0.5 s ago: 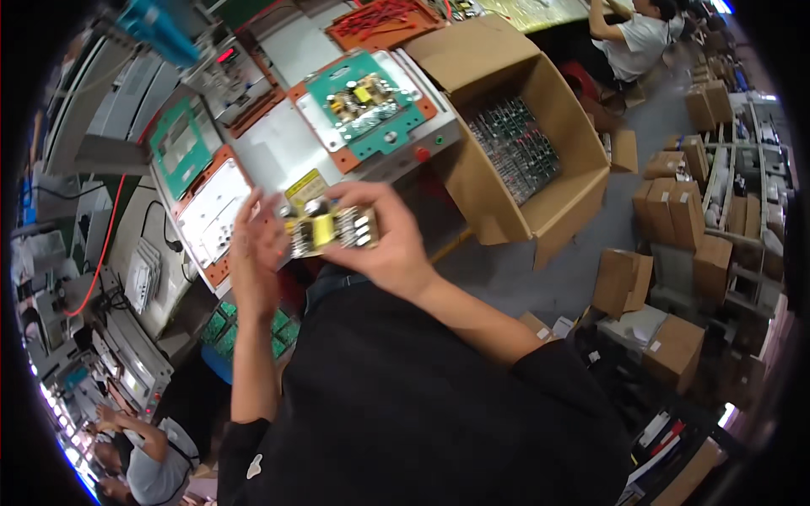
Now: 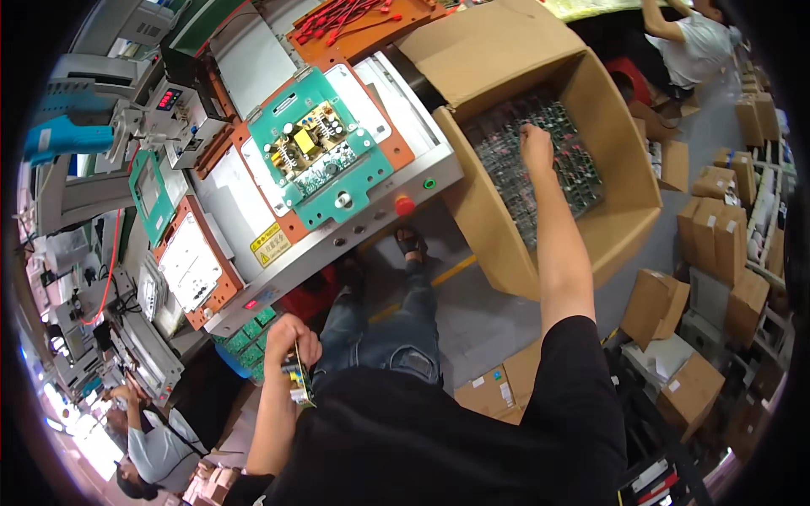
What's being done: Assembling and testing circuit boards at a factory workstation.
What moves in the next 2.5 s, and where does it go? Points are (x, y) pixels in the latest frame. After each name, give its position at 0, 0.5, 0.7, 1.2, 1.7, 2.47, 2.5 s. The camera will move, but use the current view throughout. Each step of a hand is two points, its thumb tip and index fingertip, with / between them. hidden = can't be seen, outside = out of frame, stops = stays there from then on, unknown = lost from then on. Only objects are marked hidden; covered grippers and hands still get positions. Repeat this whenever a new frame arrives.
power supply board with yellow transformer: (297, 377) (287, 383) (252, 326) (284, 258) (289, 256) (290, 224) (290, 221)
small green circuit board: hidden (606, 118) (544, 91) (274, 169) (278, 180) (282, 136) (282, 133)
left hand: (284, 325)/(297, 333) (267, 337)/(273, 332) (235, 296)/(220, 271) (265, 204)/(251, 180) (276, 205)/(268, 193) (262, 177)/(252, 164) (260, 175)/(251, 162)
right hand: (524, 133)/(522, 130) (595, 110)/(599, 90) (571, 103)/(565, 86) (304, 153)/(293, 154) (313, 167)/(296, 164) (309, 121)/(290, 117) (308, 118)/(290, 115)

